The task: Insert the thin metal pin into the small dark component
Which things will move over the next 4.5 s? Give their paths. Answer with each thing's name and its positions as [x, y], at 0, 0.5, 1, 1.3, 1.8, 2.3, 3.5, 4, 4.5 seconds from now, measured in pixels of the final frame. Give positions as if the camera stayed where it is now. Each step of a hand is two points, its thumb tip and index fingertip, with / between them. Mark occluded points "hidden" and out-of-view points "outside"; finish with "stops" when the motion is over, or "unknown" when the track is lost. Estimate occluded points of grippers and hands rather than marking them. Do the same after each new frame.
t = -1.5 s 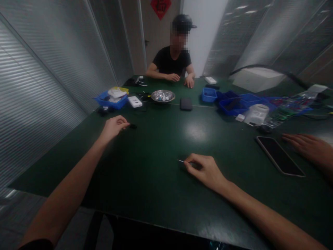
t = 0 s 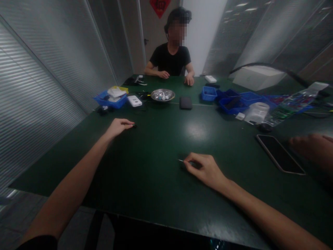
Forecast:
small dark round component: [134, 126] [133, 125] [172, 157] [173, 158] [173, 158] [164, 165] [128, 127] stops
thin metal pin: [181, 160] [181, 161] [182, 159] [181, 159] [178, 159] [187, 155] [183, 158] stops
left hand: [133, 126]/[134, 124] [132, 126]/[134, 125] [172, 159]/[173, 157] [173, 162]/[177, 159] [174, 163]/[177, 160] [160, 167]/[169, 166] [124, 130]/[122, 130] [123, 127]/[121, 127] [130, 127]/[130, 124]
right hand: [187, 164]/[186, 166] [186, 164]/[185, 166] [186, 162]/[185, 165] [185, 163]/[185, 166] [183, 163]/[182, 165] [190, 158]/[189, 161] [188, 161]/[187, 164] stops

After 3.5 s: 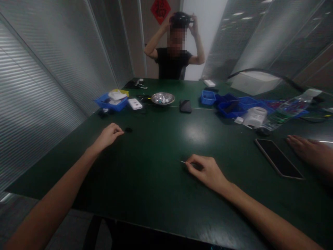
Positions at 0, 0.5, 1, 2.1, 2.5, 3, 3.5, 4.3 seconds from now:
small dark round component: [129, 130] [129, 130] [129, 130] [141, 137] [174, 161] [174, 163] [160, 158] [133, 132]
left hand: [124, 133]/[122, 133] [124, 130]/[122, 130] [130, 130]/[131, 127] [139, 139]/[144, 137] [175, 165]/[177, 161] [176, 168]/[178, 163] [156, 156]/[163, 155] [126, 132]/[125, 131]

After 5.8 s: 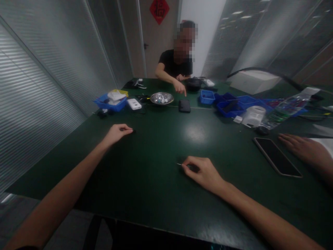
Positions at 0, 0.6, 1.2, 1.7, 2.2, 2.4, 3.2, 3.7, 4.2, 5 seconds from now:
small dark round component: [133, 131] [171, 161] [171, 163] [157, 159] [133, 130] [133, 130] [134, 130] [152, 146] [172, 161] [161, 167]
thin metal pin: [180, 164] [179, 163] [175, 164] [177, 163] [177, 164] [177, 164] [177, 164] [177, 163] [180, 164] [184, 157]
left hand: [132, 131]/[132, 131] [171, 164]/[173, 161] [173, 167]/[175, 163] [154, 158]/[162, 157] [129, 132]/[127, 128] [127, 132]/[125, 132] [134, 131]/[134, 128] [152, 147]/[153, 145] [172, 165]/[175, 162] [156, 168]/[167, 167]
right hand: [185, 167]/[184, 170] [184, 167]/[184, 169] [179, 167]/[179, 170] [182, 166]/[181, 168] [182, 167]/[181, 169] [182, 167]/[181, 169] [181, 167]/[181, 170] [182, 166]/[181, 169] [185, 167]/[185, 170] [188, 161]/[187, 163]

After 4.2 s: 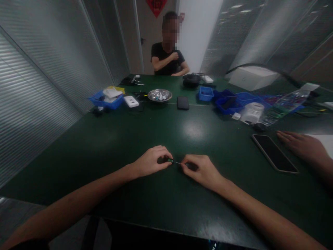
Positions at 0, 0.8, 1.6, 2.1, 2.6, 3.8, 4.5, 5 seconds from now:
small dark round component: [171, 160] [160, 167] [129, 130] [129, 130] [131, 130] [152, 144] [172, 161] [159, 163]
thin metal pin: [178, 163] [183, 156] [181, 160] [180, 160] [180, 160] [178, 161] [177, 161] [183, 159]
left hand: [171, 164]/[173, 161] [154, 167]/[165, 166] [126, 135]/[125, 131] [127, 129]/[125, 126] [130, 130]/[131, 128] [152, 147]/[156, 146] [172, 166]/[176, 160] [154, 163]/[163, 162]
right hand: [184, 166]/[184, 169] [187, 160]/[186, 162] [186, 162]/[184, 164] [185, 162]/[184, 165] [185, 163]/[184, 165] [183, 164]/[182, 166] [180, 164]/[180, 167] [187, 162]/[186, 164]

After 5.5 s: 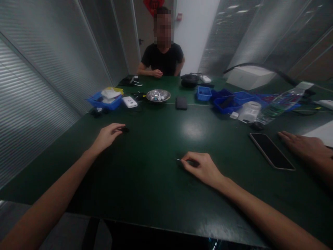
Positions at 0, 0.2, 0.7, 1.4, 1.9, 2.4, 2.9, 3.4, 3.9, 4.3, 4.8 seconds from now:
small dark round component: [125, 130] [125, 130] [125, 130] [126, 130] [126, 131] [138, 138] [170, 160] [170, 161] [170, 160] [169, 161] [158, 157]
left hand: [123, 132]/[125, 126] [121, 133]/[117, 130] [123, 130]/[120, 128] [126, 132]/[126, 128] [126, 131]/[126, 130] [138, 140]/[140, 139] [171, 165]/[175, 157] [170, 165]/[175, 158] [171, 165]/[175, 160] [170, 165]/[167, 159] [154, 155]/[160, 154]

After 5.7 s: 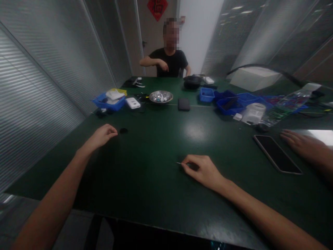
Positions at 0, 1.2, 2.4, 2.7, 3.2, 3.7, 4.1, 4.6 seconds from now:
small dark round component: [123, 131] [123, 131] [125, 131] [125, 130] [159, 153] [170, 163] [171, 164] [160, 155]
left hand: [118, 134]/[117, 133] [120, 128]/[120, 126] [125, 130]/[124, 129] [125, 129]/[124, 129] [158, 156]/[161, 153] [171, 167]/[175, 163] [171, 167]/[175, 163] [159, 156]/[162, 154]

